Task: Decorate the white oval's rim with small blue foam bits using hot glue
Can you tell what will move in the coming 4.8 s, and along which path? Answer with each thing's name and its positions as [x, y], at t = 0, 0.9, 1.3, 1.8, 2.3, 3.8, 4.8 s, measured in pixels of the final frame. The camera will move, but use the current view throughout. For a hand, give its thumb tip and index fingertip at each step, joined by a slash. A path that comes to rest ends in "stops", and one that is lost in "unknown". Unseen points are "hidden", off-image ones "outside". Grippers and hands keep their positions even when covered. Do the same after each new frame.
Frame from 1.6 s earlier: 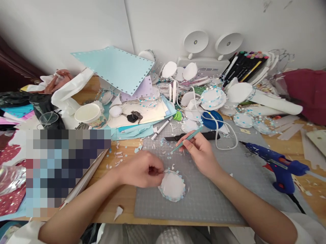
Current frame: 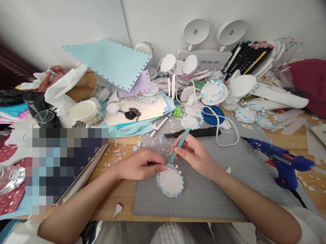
teal tweezers: [179, 146] [180, 146] [180, 147] [232, 120] [204, 129] [190, 140] [186, 147]
left hand: [167, 169]/[156, 175] [167, 169]/[155, 175] [167, 168]/[156, 176] [168, 167]/[156, 176] [170, 174]/[155, 175] [157, 141]/[160, 150] [155, 135]/[146, 151]
right hand: [174, 147]/[176, 147] [176, 147]/[179, 146] [175, 149]/[177, 149] [213, 122]/[219, 119] [195, 130]/[201, 127] [182, 142]/[184, 143] [180, 150]/[182, 151]

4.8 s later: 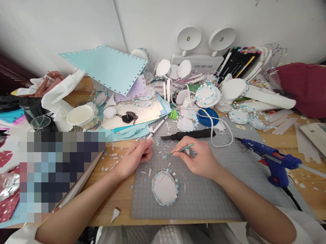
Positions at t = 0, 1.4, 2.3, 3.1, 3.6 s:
teal tweezers: [181, 149] [183, 144] [194, 144] [205, 130] [193, 136]
left hand: [151, 139]/[142, 154] [150, 139]/[154, 147] [163, 152]/[164, 155] [164, 156]/[166, 150] [163, 153]/[163, 156]
right hand: [175, 152]/[177, 154] [175, 145]/[176, 147] [184, 147]/[189, 145] [203, 127]/[210, 130] [192, 135]/[197, 136]

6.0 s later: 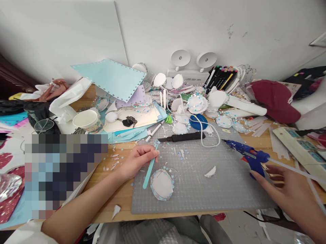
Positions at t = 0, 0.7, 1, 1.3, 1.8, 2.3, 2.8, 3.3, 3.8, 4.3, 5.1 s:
teal tweezers: [150, 168] [151, 170] [149, 170] [149, 170] [150, 170] [149, 171] [150, 170] [149, 169] [150, 166] [153, 169] [177, 146]
blue hot glue gun: [251, 156] [216, 135] [194, 141] [194, 142] [194, 142] [192, 143] [192, 143] [256, 143] [250, 148] stops
small blue foam bit: [157, 144] [161, 149] [162, 150] [162, 151] [162, 151] [162, 152] [163, 151] [158, 148] [155, 141] [159, 148] [165, 161]
left hand: [158, 152]/[154, 164] [162, 158]/[155, 170] [161, 159]/[151, 169] [162, 160]/[149, 168] [162, 160]/[151, 170] [162, 160]/[150, 170] [162, 160]/[150, 169] [159, 155]/[154, 167] [156, 149]/[157, 160] [153, 147]/[142, 158] [158, 167]/[151, 171]
right hand: [249, 167]/[258, 165] [207, 144]/[215, 153] [192, 148]/[199, 157] [191, 150]/[199, 159] [191, 150]/[200, 159] [191, 150]/[199, 159] [190, 149]/[200, 159] [243, 148]/[251, 149] unknown

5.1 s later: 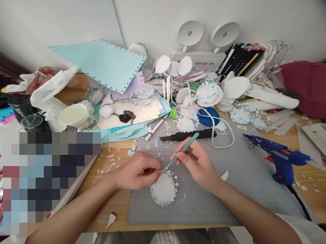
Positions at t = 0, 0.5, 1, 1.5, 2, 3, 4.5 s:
teal tweezers: [182, 150] [181, 151] [180, 151] [179, 151] [180, 150] [193, 146] [186, 147]
left hand: [158, 173]/[150, 179] [159, 171]/[151, 178] [159, 170]/[151, 177] [160, 171]/[152, 179] [160, 171]/[152, 179] [160, 157]/[158, 167] [163, 159]/[162, 160]
right hand: [178, 151]/[178, 153] [175, 154]/[176, 154] [174, 154]/[175, 154] [173, 152]/[175, 153] [173, 151]/[176, 152] [181, 149]/[183, 150] [179, 149]/[183, 148]

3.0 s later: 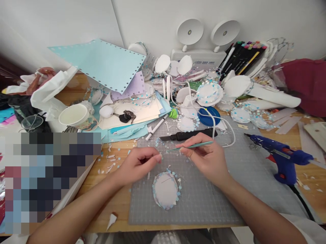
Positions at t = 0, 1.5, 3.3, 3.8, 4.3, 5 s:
teal tweezers: [194, 146] [186, 147] [140, 169] [139, 172] [140, 178] [142, 176]
blue hot glue gun: [281, 154] [281, 154] [281, 154] [282, 154] [235, 139] [200, 141]
small blue foam bit: hidden [163, 157] [149, 140] [152, 144] [155, 152] [156, 151]
left hand: [161, 157]/[158, 166] [164, 159]/[163, 160] [150, 148]/[147, 161] [153, 152]/[147, 165] [156, 157]/[147, 169] [157, 159]/[149, 170]
right hand: [181, 148]/[183, 150] [180, 149]/[183, 147] [285, 193]/[303, 196] [262, 158]/[280, 165] [217, 144]/[225, 151] [196, 146]/[203, 153]

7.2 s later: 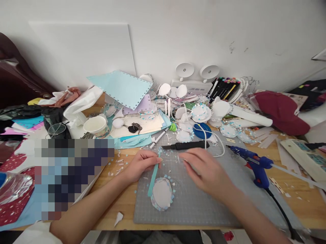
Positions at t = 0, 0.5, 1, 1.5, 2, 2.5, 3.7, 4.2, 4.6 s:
teal tweezers: [154, 176] [168, 175] [188, 143] [181, 150] [180, 151] [179, 153] stops
white oval with blue-dotted rim: [162, 194] [162, 194] [162, 194] [162, 194] [166, 188] [166, 185] [166, 188] [165, 189] [164, 186]
small blue foam bit: [159, 152] [165, 153] [172, 153] [166, 166] [168, 167] stops
left hand: [162, 159]/[158, 170] [161, 155]/[150, 167] [157, 150]/[156, 164] [155, 172]/[153, 176] [164, 174]/[159, 178] [165, 172]/[159, 178] stops
right hand: [189, 164]/[181, 158] [168, 168]/[161, 168] [182, 146]/[183, 146] [175, 152]/[177, 153] [176, 154]/[178, 153] [175, 155]/[177, 155] stops

